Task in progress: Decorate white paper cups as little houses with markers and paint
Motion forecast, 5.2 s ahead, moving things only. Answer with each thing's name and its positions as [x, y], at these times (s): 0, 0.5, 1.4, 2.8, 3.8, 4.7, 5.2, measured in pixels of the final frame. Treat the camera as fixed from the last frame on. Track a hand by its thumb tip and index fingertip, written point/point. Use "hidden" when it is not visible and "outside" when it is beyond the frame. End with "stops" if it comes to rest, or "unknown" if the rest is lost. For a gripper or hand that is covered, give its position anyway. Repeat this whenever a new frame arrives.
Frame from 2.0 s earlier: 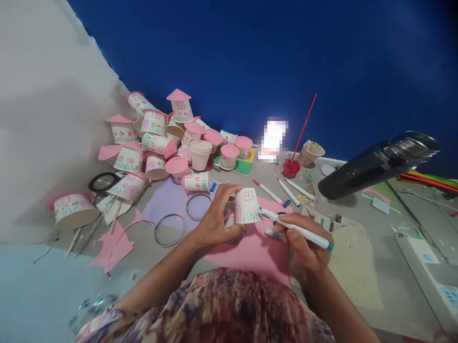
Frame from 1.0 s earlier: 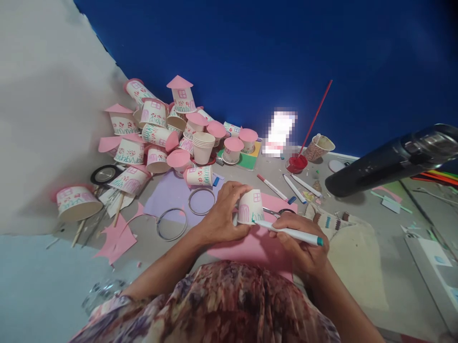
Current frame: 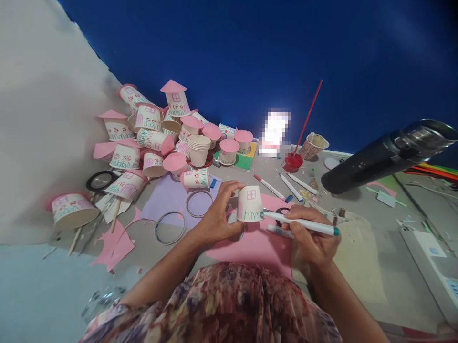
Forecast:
white paper cup with pink window and green grass: [250, 204] [250, 203] [247, 198] [241, 188] [239, 189] [237, 193] [237, 193]
white marker with teal end: [302, 224] [297, 223] [316, 192] [315, 196] [313, 198] [298, 205] [292, 208]
dark blue marker cap: [288, 198] [288, 198] [288, 198] [288, 198] [288, 198] [283, 205] [273, 198]
left hand: [242, 222]/[246, 188] [242, 222]/[246, 188] [240, 212]/[240, 184] [237, 199]/[240, 180] [238, 200]/[242, 185] [279, 214]/[277, 204] [276, 195]/[270, 201]
right hand: [290, 222]/[285, 217] [286, 223]/[281, 219] [315, 196]/[309, 191] [310, 196]/[306, 197] [307, 197]/[303, 198] [286, 207]/[284, 208] [293, 205]/[288, 213]

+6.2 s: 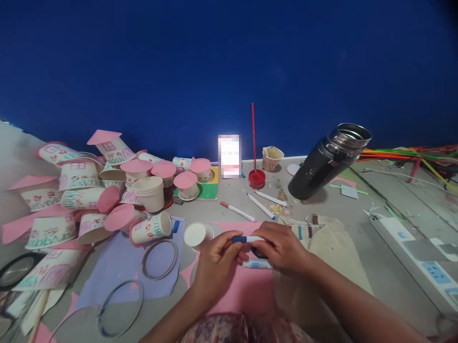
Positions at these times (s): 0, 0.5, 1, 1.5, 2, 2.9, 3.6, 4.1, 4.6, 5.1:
white paper cup with pink window and green grass: [198, 235] [198, 235] [199, 232] [206, 229] [210, 221] [205, 219] [206, 218] [207, 219] [206, 220] [210, 222]
white marker with teal end: [258, 240] [273, 206] [270, 212] [266, 205] stops
dark blue marker cap: [239, 239] [265, 201] [261, 206] [259, 200] stops
left hand: [242, 243]/[243, 235] [183, 260]/[187, 249] [197, 248]/[196, 221] [208, 248]/[196, 212] [207, 239]/[198, 209] [204, 232]/[194, 209] [205, 230]/[197, 208] [206, 231]/[198, 208] [208, 233]/[194, 209] [210, 239]/[197, 211]
right hand: [255, 237]/[253, 244] [276, 208]/[273, 207] [274, 210]/[273, 207] [275, 208]/[274, 208] [276, 207]/[273, 211] [276, 205]/[276, 208] [268, 214]/[269, 213] [272, 211]/[273, 211] [271, 214]/[273, 214] [270, 214]/[273, 215]

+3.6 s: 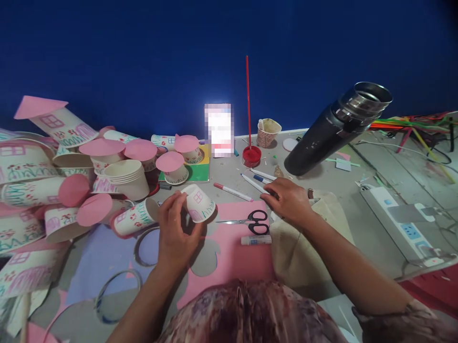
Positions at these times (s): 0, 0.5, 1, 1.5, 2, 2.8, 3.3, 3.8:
white paper cup with pink window and green grass: [198, 203] [199, 204] [198, 205] [203, 207] [198, 207] [198, 206] [198, 210] [198, 214]
white marker with blue end: [255, 185] [260, 183] [257, 185] [255, 188] [256, 189] [249, 195] stops
red paintbrush: [249, 105] [249, 105] [249, 105] [249, 105] [249, 105] [249, 105] [249, 105] [276, 155]
left hand: [198, 215]/[187, 193] [199, 216]/[187, 193] [202, 219]/[183, 195] [205, 224]/[187, 197] [199, 222]/[183, 196] [202, 218]/[182, 196] [205, 217]/[186, 198] [206, 220]/[187, 200]
right hand: [263, 193]/[264, 193] [268, 190]/[268, 189] [267, 193]/[268, 193] [266, 193]/[268, 193] [266, 193]/[268, 194] [266, 191]/[268, 196] [239, 104]/[251, 103] [257, 151]/[259, 159]

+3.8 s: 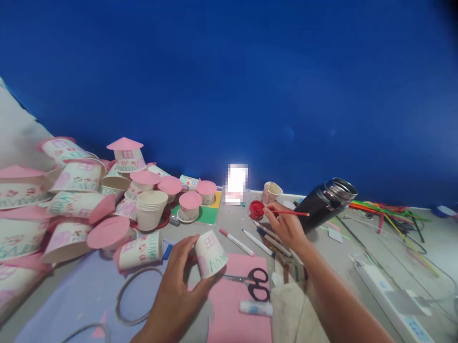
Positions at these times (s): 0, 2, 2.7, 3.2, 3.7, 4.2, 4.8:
white paper cup with pink window and green grass: [210, 254] [227, 232] [234, 218] stops
red paintbrush: [285, 212] hidden [325, 201] [326, 200] stops
left hand: [216, 264]/[203, 238] [222, 257]/[219, 205] [231, 240]/[235, 195] stops

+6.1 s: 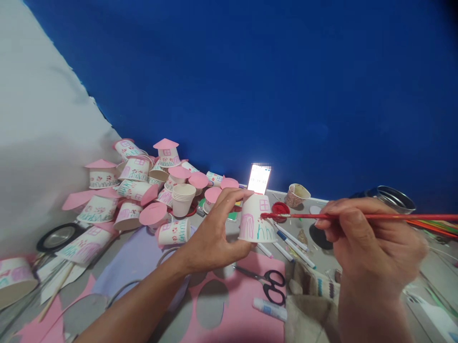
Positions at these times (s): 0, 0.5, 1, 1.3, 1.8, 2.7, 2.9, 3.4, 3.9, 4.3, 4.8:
red paintbrush: [364, 216] [362, 217] [363, 219] [362, 220] [364, 219] [381, 220] [382, 220] [381, 221] [385, 221] stops
left hand: [251, 238]/[258, 196] [253, 239]/[259, 196] [253, 240]/[260, 196] [254, 238]/[259, 195] [249, 238]/[258, 195] [248, 243]/[254, 197] [251, 244]/[254, 197] [251, 245]/[255, 198] [252, 245]/[256, 198] stops
right hand: [341, 206]/[332, 214] [339, 208]/[330, 214] [342, 211]/[332, 216] [346, 213]/[334, 218] [347, 212]/[338, 217] [368, 212]/[354, 216] [363, 212]/[351, 216] [362, 212]/[350, 216] [369, 213]/[357, 216] stops

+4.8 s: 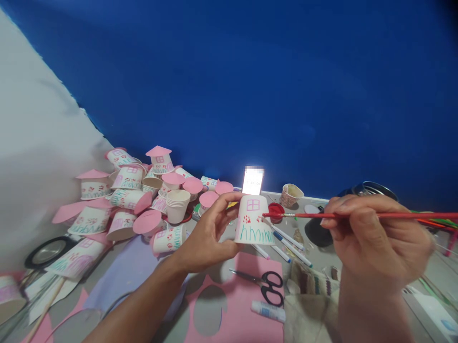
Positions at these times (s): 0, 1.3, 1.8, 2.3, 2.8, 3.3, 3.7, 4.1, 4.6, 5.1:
red paintbrush: [365, 215] [364, 219] [364, 219] [368, 217] [367, 218] [367, 222] [376, 220] [380, 220] [385, 221] [384, 219]
right hand: [351, 206]/[341, 212] [347, 212]/[337, 217] [344, 211]/[333, 217] [347, 209]/[336, 214] [348, 209]/[339, 215] [350, 213]/[339, 219] [360, 211]/[351, 217] [364, 210]/[355, 217] [360, 211]/[349, 217] [357, 210]/[346, 217]

